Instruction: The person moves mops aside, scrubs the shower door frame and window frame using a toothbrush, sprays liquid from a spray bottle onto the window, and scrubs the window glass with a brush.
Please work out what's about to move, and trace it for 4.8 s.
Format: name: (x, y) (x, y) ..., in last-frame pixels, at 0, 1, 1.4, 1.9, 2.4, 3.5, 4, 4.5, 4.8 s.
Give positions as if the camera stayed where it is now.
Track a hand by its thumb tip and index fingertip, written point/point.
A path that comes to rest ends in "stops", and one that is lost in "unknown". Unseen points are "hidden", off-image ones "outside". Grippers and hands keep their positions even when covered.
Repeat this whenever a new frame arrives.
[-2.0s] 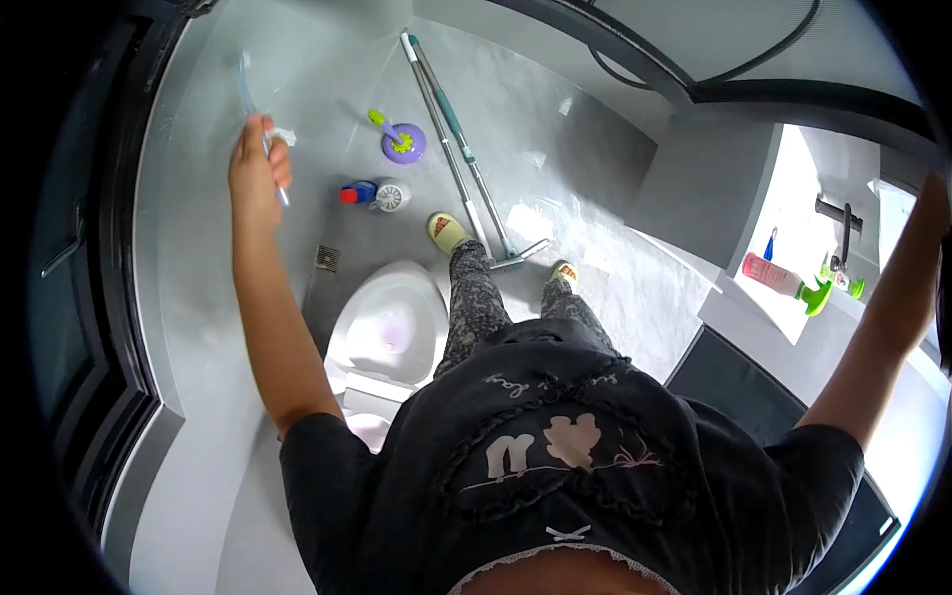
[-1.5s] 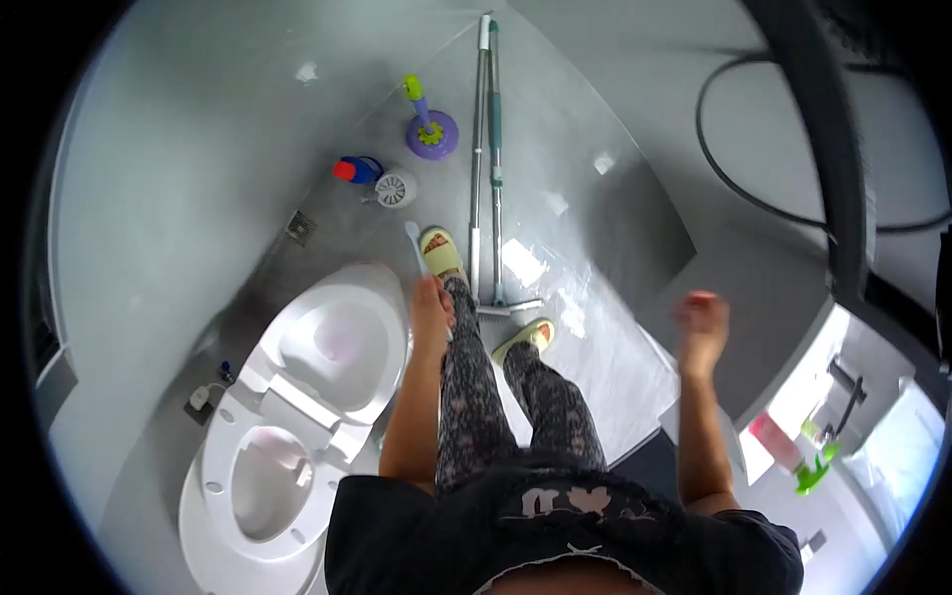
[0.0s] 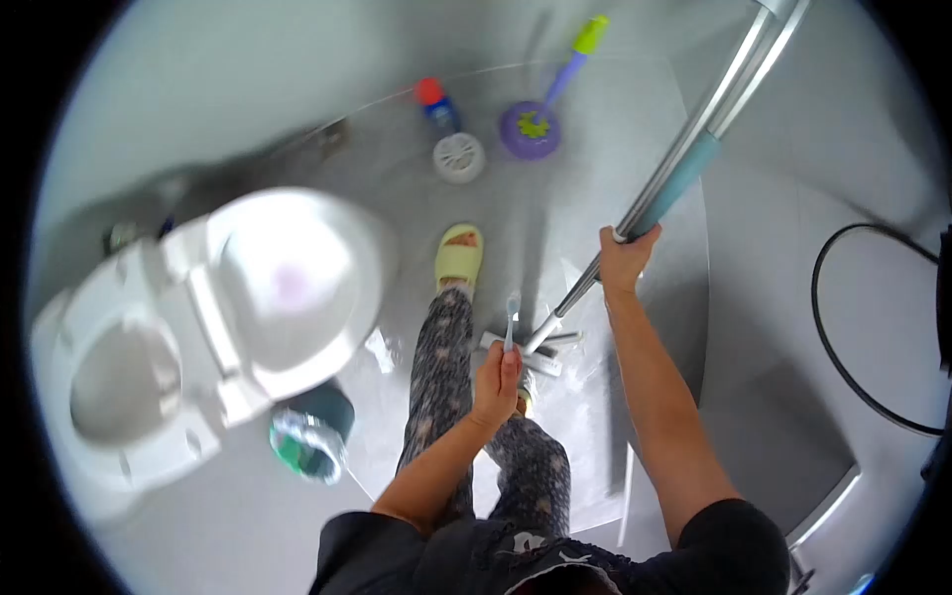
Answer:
light blue toothbrush: (509, 335) outside outside outside outside hidden hidden hidden hidden
pair of long-handled mops: (637, 223) (301, 590) (301, 587) (301, 578) outside hidden hidden hidden hidden
left hand: (508, 352)/(513, 361) outside outside outside outside unknown
right hand: (608, 228)/(644, 219) (328, 575)/(316, 564) (319, 574)/(308, 565) (326, 571)/(303, 553) outside/(292, 580) unknown

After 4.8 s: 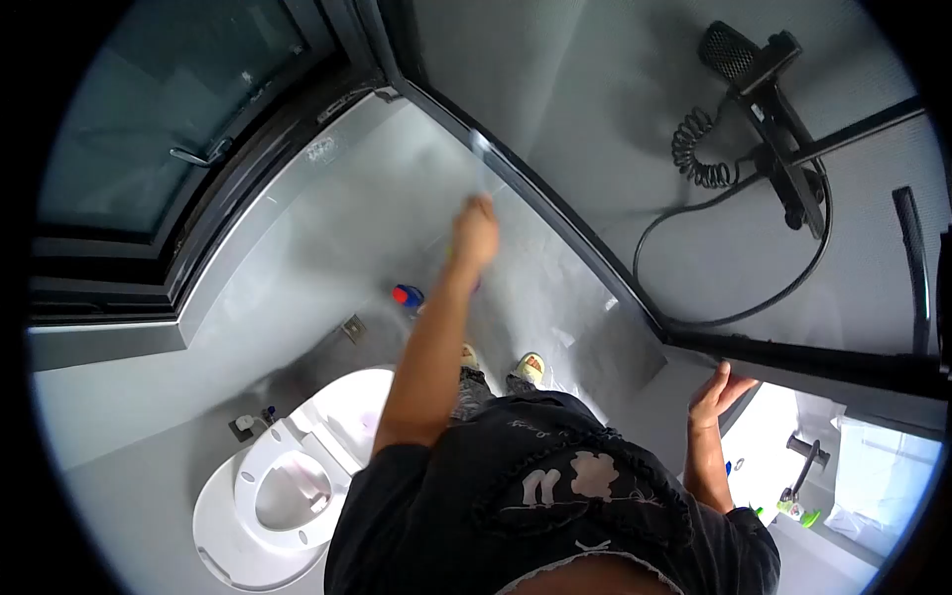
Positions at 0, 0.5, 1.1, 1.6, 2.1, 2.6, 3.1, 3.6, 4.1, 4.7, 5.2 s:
light blue toothbrush: (479, 181) (534, 230) (582, 252) (561, 243) (456, 128) (528, 201) (566, 234) (675, 371) (673, 378) (696, 371) (687, 342)
dark-framed hinged mesh screen: (677, 149) (693, 160) (696, 135) (696, 135) (696, 135) (696, 135) (696, 135) (696, 135) (696, 135) (696, 135) (613, 104)
left hand: (491, 198)/(484, 207) (546, 230)/(551, 256) (580, 269)/(587, 271) (363, 290)/(376, 292) (351, 296)/(366, 298) (370, 298)/(382, 301) (402, 299)/(411, 304) (418, 307)/(428, 307) (455, 336)/(463, 335) (605, 279)/(606, 270) (622, 250)/(627, 254)
right hand: (726, 366)/(763, 354) (731, 374)/(774, 366) (596, 280)/(601, 267) (568, 249)/(571, 249) (454, 145)/(469, 143) (524, 219)/(538, 234) (569, 257)/(580, 274) (671, 384)/(667, 397) (674, 393)/(670, 404) (701, 381)/(695, 397) (690, 361)/(686, 384)

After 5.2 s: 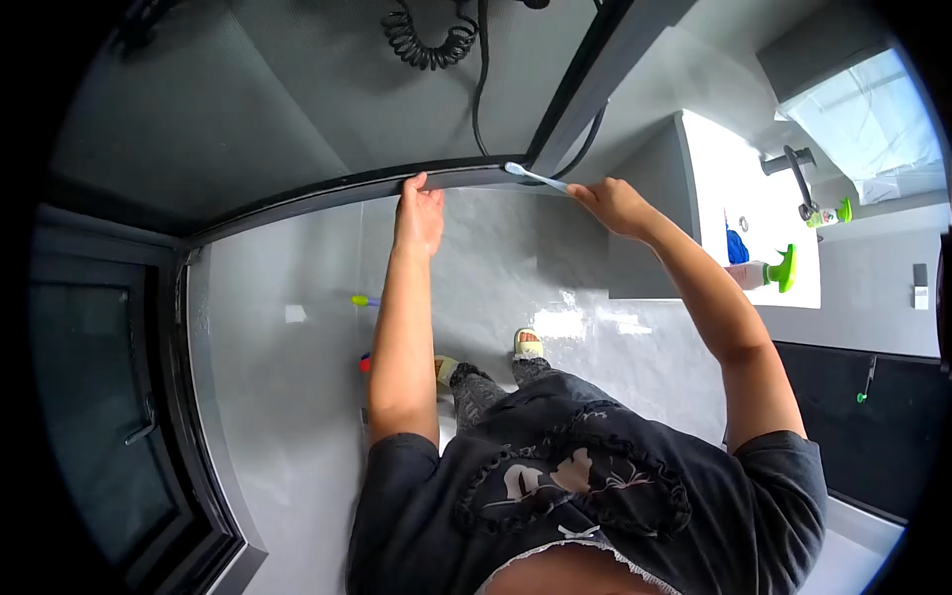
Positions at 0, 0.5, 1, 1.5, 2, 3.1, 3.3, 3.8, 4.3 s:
light blue toothbrush: (553, 183) (549, 190) (571, 226) (605, 210) (566, 171) (560, 211) (526, 233) (563, 313) (466, 407)
dark-framed hinged mesh screen: (320, 89) (321, 101) (324, 95) (317, 106) (305, 128) (318, 90) (338, 52) (323, 77) (323, 77)
left hand: (419, 177)/(431, 174) (419, 176)/(429, 175) (419, 180)/(428, 175) (420, 185)/(428, 180) (422, 184)/(430, 181) (419, 182)/(428, 177) (462, 215)/(476, 209) (561, 305)/(561, 301) (463, 399)/(468, 392)
right hand: (569, 195)/(594, 215) (565, 201)/(587, 213) (583, 232)/(605, 249) (618, 219)/(654, 243) (576, 175)/(622, 185) (572, 219)/(590, 256) (546, 251)/(548, 269) (743, 317)/(769, 313) (754, 262)/(764, 236)

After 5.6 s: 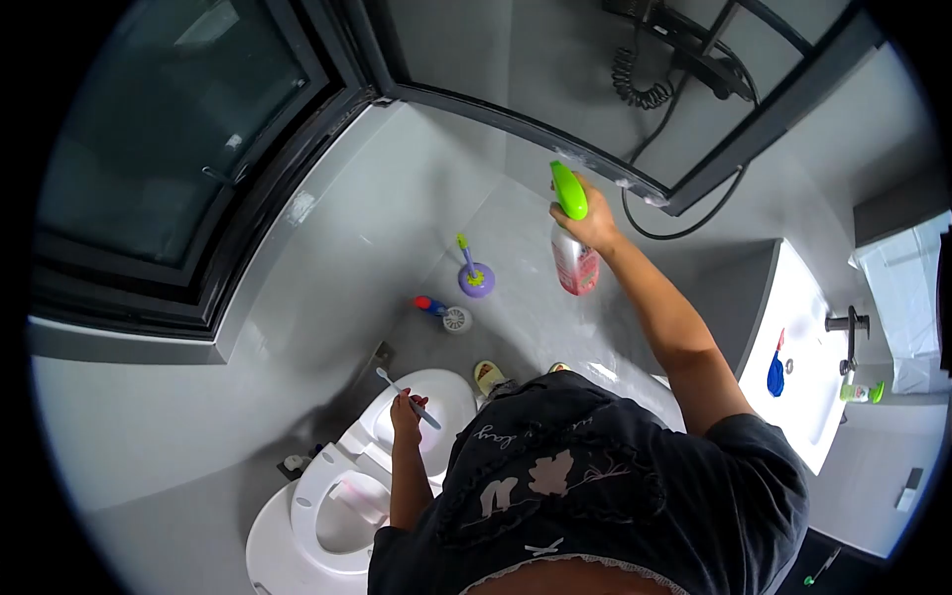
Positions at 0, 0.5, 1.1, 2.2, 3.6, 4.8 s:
light blue toothbrush: (409, 399) (383, 423) (383, 415) (493, 320) (422, 297) (212, 288)
pink spray bottle with green trigger: (574, 241) (466, 197) (435, 178) (762, 360) (768, 380) hidden
left hand: (402, 391)/(409, 389) (376, 417)/(384, 414) (374, 407)/(381, 404) (494, 309)/(495, 310) (419, 296)/(426, 289) (341, 455)/(340, 452)
right hand: (554, 208)/(563, 185) (446, 165)/(458, 140) (417, 142)/(428, 115) (782, 349)/(791, 348) (526, 312)/(522, 296) (216, 280)/(230, 273)

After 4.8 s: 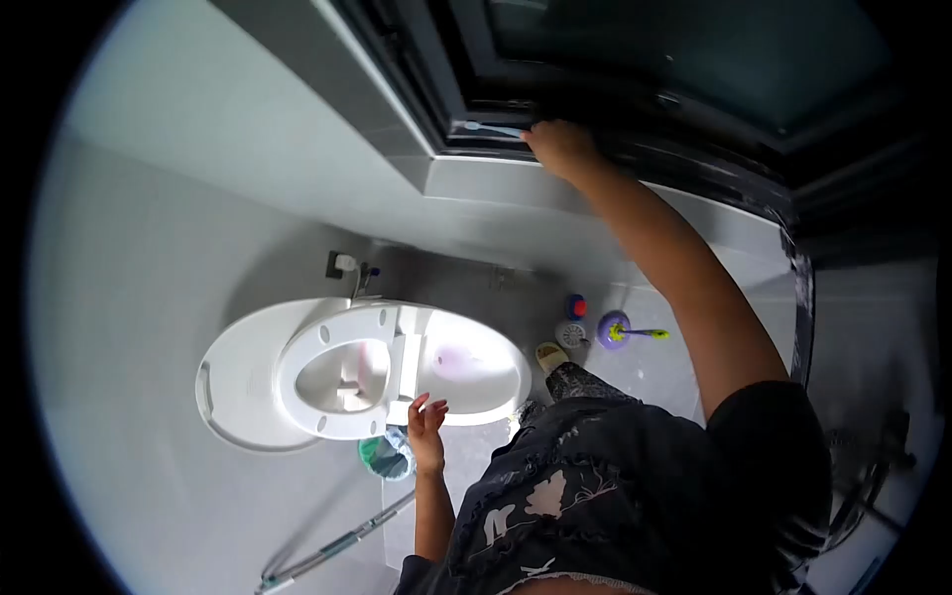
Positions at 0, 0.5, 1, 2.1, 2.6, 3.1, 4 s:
light blue toothbrush: (512, 132) (642, 176) (746, 222) (784, 252) (790, 250) (776, 251) (690, 199)
left hand: (430, 407)/(428, 396) (435, 397)/(433, 385) (451, 378)/(450, 365) (455, 349)/(455, 339) (448, 350)/(447, 336) (450, 359)/(451, 349) (450, 376)/(452, 365)
right hand: (529, 138)/(546, 148) (657, 189)/(660, 203) (745, 230)/(734, 247) (778, 247)/(772, 260) (792, 253)/(779, 264) (775, 250)/(763, 268) (693, 218)/(692, 238)

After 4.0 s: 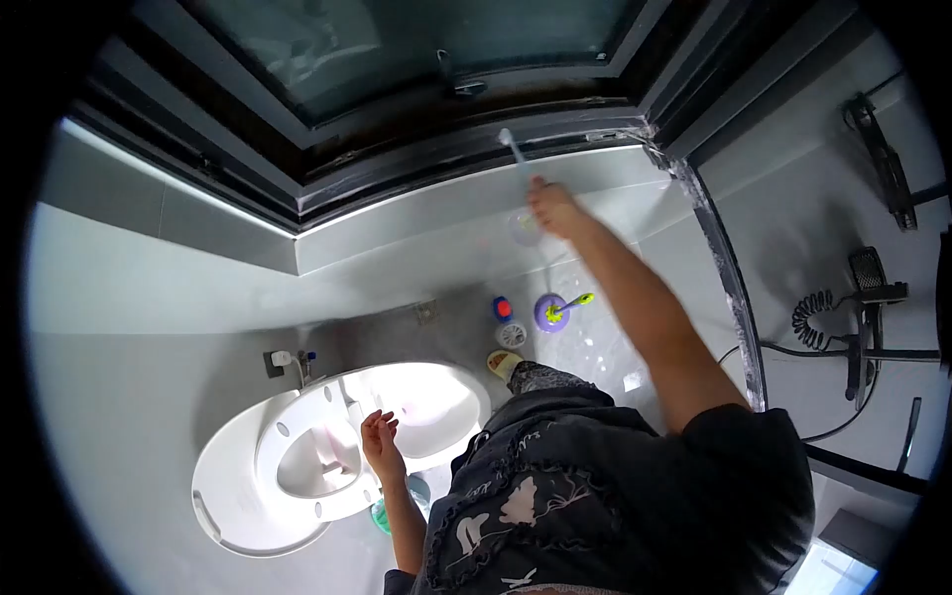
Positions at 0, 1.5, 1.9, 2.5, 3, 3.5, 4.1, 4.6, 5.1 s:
light blue toothbrush: (525, 167) (339, 215) (359, 209) (582, 171) (624, 175) (561, 173) (425, 190) (333, 222) (650, 171)
left hand: (381, 422)/(380, 413) (365, 482)/(363, 476) (370, 476)/(368, 470) (368, 479)/(368, 474) (370, 442)/(370, 433) (374, 435)/(376, 428) (377, 453)/(377, 446) (383, 475)/(383, 469) (374, 455)/(374, 448)
right hand: (538, 182)/(543, 201) (346, 215)/(369, 211) (374, 218)/(393, 211) (593, 174)/(606, 186) (624, 180)/(634, 194) (568, 185)/(579, 191) (435, 192)/(459, 191) (352, 219)/(370, 218) (652, 178)/(658, 191)

